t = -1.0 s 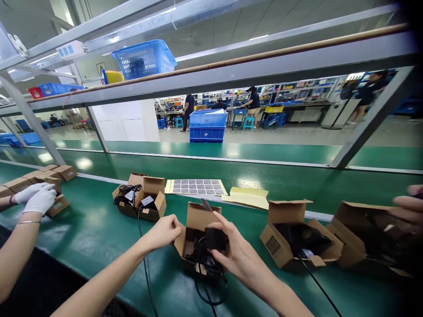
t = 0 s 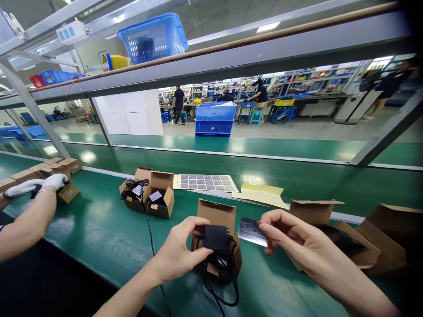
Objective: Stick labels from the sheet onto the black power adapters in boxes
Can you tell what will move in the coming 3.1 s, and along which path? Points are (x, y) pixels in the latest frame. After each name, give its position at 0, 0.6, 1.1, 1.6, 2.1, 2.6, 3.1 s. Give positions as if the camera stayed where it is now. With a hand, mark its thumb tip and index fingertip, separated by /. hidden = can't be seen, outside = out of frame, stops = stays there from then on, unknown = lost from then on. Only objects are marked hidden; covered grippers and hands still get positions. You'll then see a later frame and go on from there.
silver printed label: (253, 232) (226, 244) (224, 242) (224, 241) (223, 239) stops
right hand: (260, 223)/(259, 232) (230, 233)/(234, 245) (228, 232)/(232, 243) (228, 230)/(232, 242) (227, 229)/(231, 241) (223, 231)/(229, 228) (216, 240)/(216, 231)

